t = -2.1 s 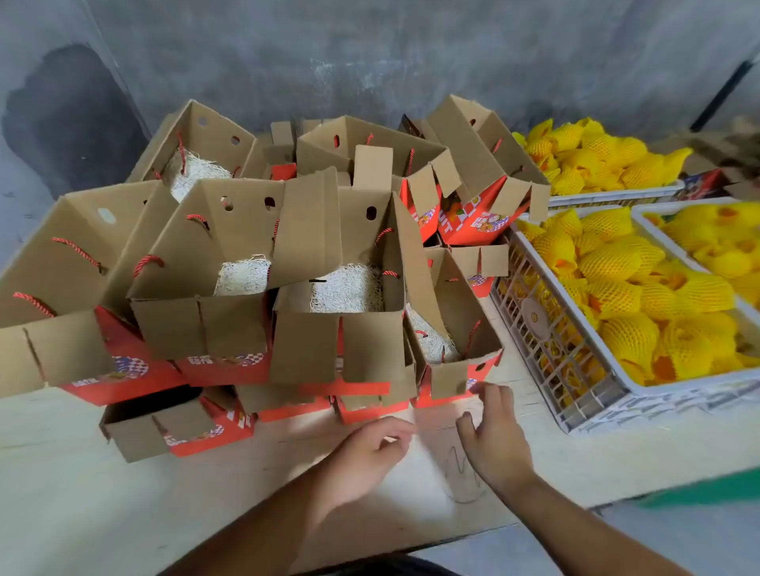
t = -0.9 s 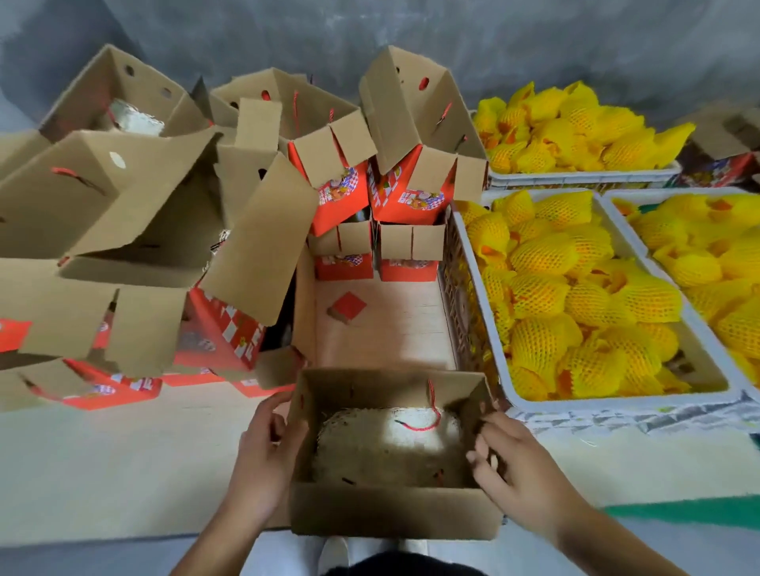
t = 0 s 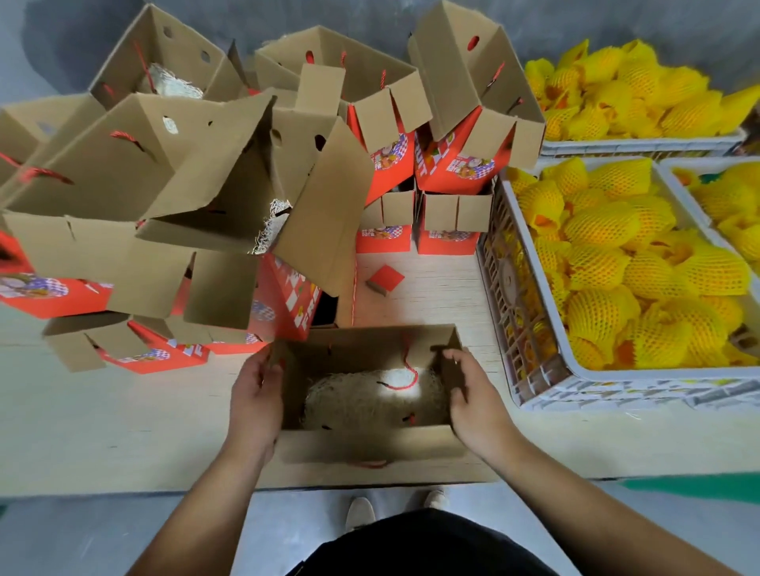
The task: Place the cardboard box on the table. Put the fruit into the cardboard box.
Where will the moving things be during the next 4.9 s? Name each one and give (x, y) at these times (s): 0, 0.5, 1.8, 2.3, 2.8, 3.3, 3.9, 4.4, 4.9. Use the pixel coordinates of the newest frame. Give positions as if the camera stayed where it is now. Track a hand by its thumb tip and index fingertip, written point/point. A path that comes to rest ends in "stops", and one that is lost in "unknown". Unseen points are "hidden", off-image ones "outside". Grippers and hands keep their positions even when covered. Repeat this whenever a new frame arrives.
open cardboard fruit box: (368, 398) (361, 378) stops
fruit in yellow foam net: (600, 315) (600, 315) (578, 266) (587, 276) (572, 284) (512, 283) (344, 339) (345, 367) (324, 367)
fruit in yellow foam net: (653, 273) (653, 273) (653, 273) (653, 273) (642, 270) (593, 257) (397, 347) (384, 374) (367, 377)
left hand: (274, 361)/(280, 344) (403, 365)/(406, 362) (587, 238)/(588, 239) (618, 240)/(584, 243) (601, 250)/(570, 254) (526, 241)/(508, 246) (338, 310)/(333, 306) (349, 382)/(345, 375) (341, 381)/(346, 374)
right hand: (460, 393)/(442, 355) (545, 350)/(527, 322) (600, 251)/(611, 236) (640, 292)/(668, 253) (633, 304)/(645, 248) (565, 255)/(586, 227) (395, 298)/(385, 294) (380, 384)/(389, 365) (373, 364)/(381, 357)

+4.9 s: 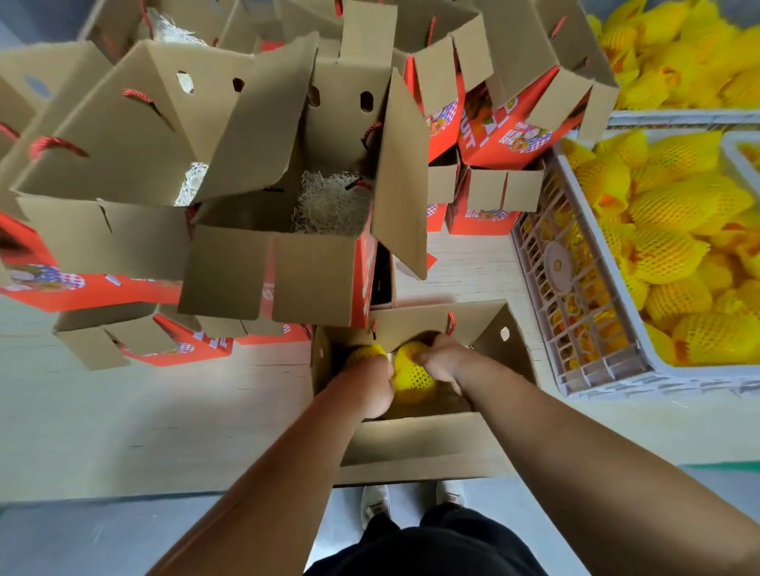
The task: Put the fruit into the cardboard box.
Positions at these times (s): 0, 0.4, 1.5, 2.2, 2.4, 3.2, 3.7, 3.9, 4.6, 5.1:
fruit in yellow foam net: (665, 253) (665, 253) (638, 217) (579, 248) (516, 265) (389, 377) (386, 399) (387, 400) (384, 404) (404, 401)
fruit in yellow foam net: (677, 204) (677, 204) (677, 204) (670, 208) (606, 239) (455, 358) (456, 354) (458, 355) (467, 357) (467, 357)
left hand: (389, 377)/(390, 368) (502, 314)/(525, 302) (696, 201)/(638, 207) (608, 229)/(568, 227) (539, 243)/(501, 232) (412, 381)/(375, 351) (380, 397)/(366, 376) (360, 395)/(349, 395) (391, 393)/(383, 390) (521, 300)/(543, 293)
right hand: (420, 357)/(425, 349) (516, 305)/(490, 284) (700, 231)/(710, 165) (653, 227)/(691, 189) (595, 246)/(601, 216) (447, 363)/(475, 339) (453, 371)/(455, 337) (433, 362)/(429, 342) (426, 383)/(417, 366) (543, 297)/(508, 276)

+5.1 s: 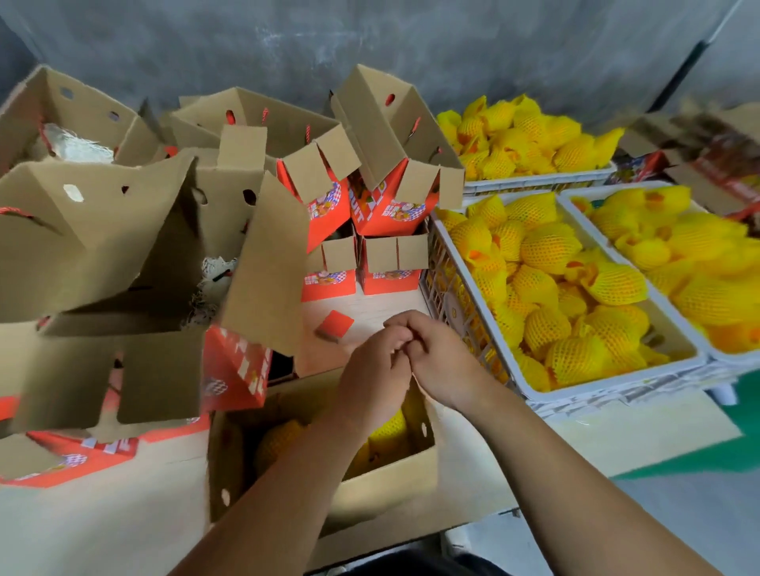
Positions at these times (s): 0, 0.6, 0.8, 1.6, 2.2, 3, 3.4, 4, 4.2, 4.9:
fruit in yellow foam net: (578, 359) (578, 359) (593, 351) (513, 301) (289, 402) (297, 446) (323, 458) (326, 468) (324, 468) (343, 463)
fruit in yellow foam net: (615, 285) (600, 291) (595, 293) (568, 265) (347, 402) (370, 458) hidden hidden hidden hidden
left hand: (401, 354)/(419, 344) (594, 344)/(582, 325) (609, 372)/(574, 334) (493, 266)/(498, 271) (303, 382)/(278, 359) (315, 469)/(282, 428) (322, 472)/(309, 454) (307, 445)/(316, 445) (292, 459)/(292, 455) (316, 436)/(326, 421)
right hand: (417, 348)/(384, 333) (593, 302)/(606, 256) (588, 303)/(600, 267) (544, 273)/(550, 251) (343, 401)/(334, 376) (379, 457)/(383, 436) (340, 461)/(342, 456) (353, 463)/(332, 441) (345, 452)/(338, 433) (346, 426)/(330, 409)

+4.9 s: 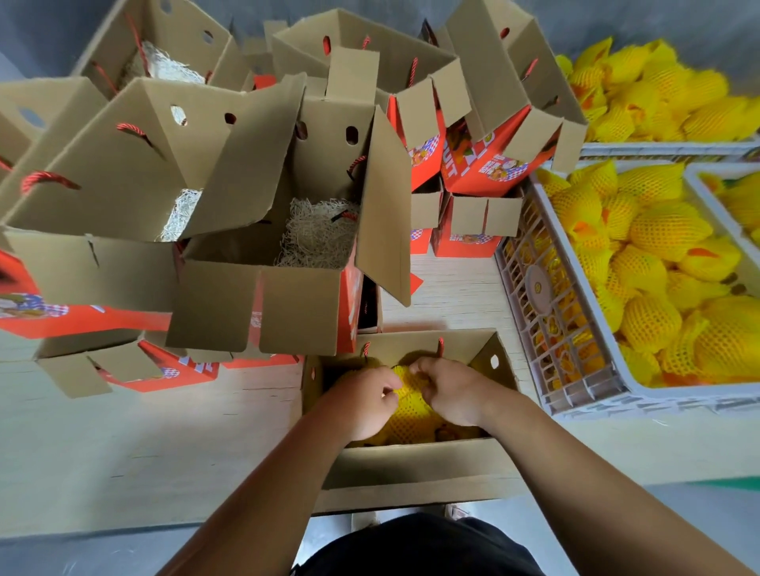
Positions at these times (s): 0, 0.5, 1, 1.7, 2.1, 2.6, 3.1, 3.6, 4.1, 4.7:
fruit in yellow foam net: (651, 323) (651, 323) (649, 312) (647, 296) (631, 308) (533, 325) (382, 377) (366, 391) (371, 387) (389, 399)
fruit in yellow foam net: hidden hidden hidden (691, 285) (718, 253) (605, 288) (434, 341) (398, 372) (416, 377) (439, 384)
left hand: (396, 391)/(404, 378) (559, 328)/(588, 303) (628, 324)/(624, 305) (692, 303)/(655, 281) (631, 257)/(634, 265) (536, 272)/(536, 282) (371, 332)/(369, 336) (344, 354)/(341, 355) (353, 353)/(360, 353) (368, 405)/(407, 380)
right hand: (424, 386)/(407, 367) (575, 306)/(560, 278) (658, 347)/(634, 302) (730, 278)/(706, 275) (757, 264)/(736, 225) (642, 271)/(620, 267) (420, 358)/(439, 323) (368, 399)/(408, 371) (360, 430)/(359, 365) (419, 359)/(432, 366)

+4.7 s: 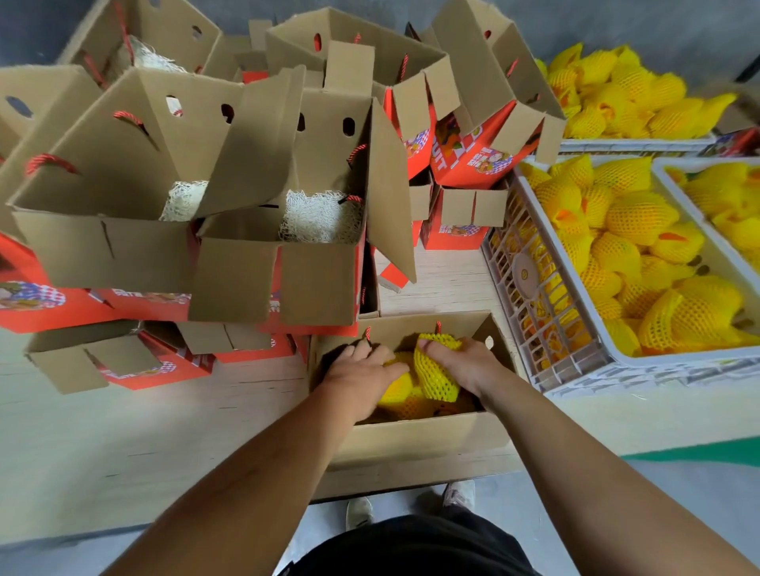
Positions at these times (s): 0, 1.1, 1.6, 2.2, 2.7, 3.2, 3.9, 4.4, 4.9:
fruit in yellow foam net: (389, 382) (343, 376) stops
fruit in yellow foam net: (437, 366) (418, 383) (386, 376) stops
orange fruit with sticker and foam net: hidden hidden hidden hidden hidden (653, 289) (660, 280) (701, 268) (702, 252)
fruit in yellow foam net: hidden hidden hidden (654, 331) (664, 319) (694, 281) (703, 299) stops
left hand: (370, 388)/(406, 363) (412, 370)/(416, 364) (622, 287)/(629, 282) (701, 344)/(674, 303) (691, 350)/(654, 313) (648, 267)/(636, 272) (638, 267)/(646, 270) (686, 256)/(669, 257) (705, 238)/(699, 251)
right hand: (420, 340)/(431, 348) (418, 359)/(411, 342) (627, 284)/(619, 263) (710, 348)/(676, 283) (723, 334)/(693, 284) (754, 273)/(737, 244) (659, 299)/(653, 256) (709, 274)/(683, 249) (677, 265)/(681, 236)

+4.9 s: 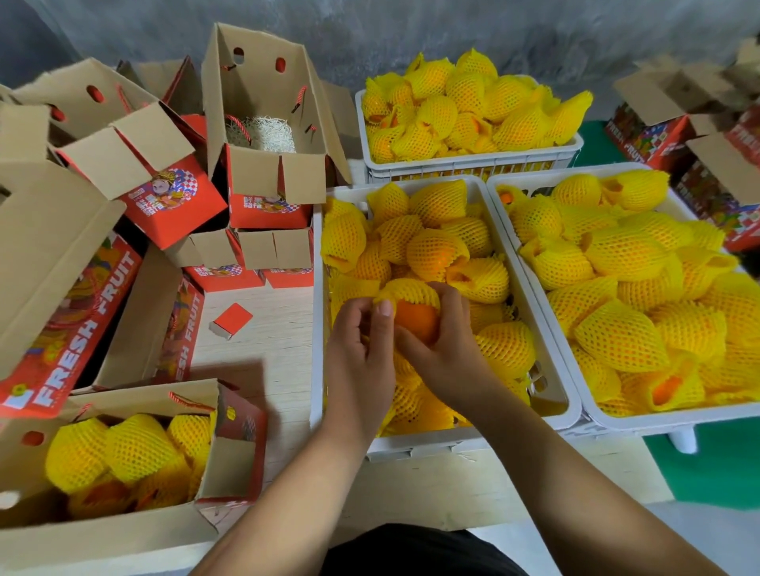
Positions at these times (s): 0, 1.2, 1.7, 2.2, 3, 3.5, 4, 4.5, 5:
orange fruit with sticker and foam net: (411, 312) (266, 336) (52, 396) (48, 452) (42, 488) (35, 479) (47, 485) stops
fruit in yellow foam net: hidden (387, 332) (119, 400) (182, 429) (190, 431) stops
fruit in yellow foam net: (505, 350) (505, 350) (505, 350) (505, 350) (505, 350) (505, 350) (505, 350) (505, 350) (484, 327)
left hand: (382, 302)/(391, 315) (243, 319)/(276, 306) (55, 392)/(81, 370) (51, 438)/(77, 435) (42, 385)/(77, 386) (48, 460)/(56, 465) (305, 357)/(313, 359) (435, 333)/(432, 301) (448, 314)/(414, 284)
right hand: (388, 328)/(419, 287) (366, 348)/(399, 313) (93, 413)/(131, 369) (149, 433)/(204, 414) (51, 476)/(69, 473) (88, 448)/(100, 451) (344, 346)/(336, 345) (488, 382)/(482, 322) (471, 352)/(504, 319)

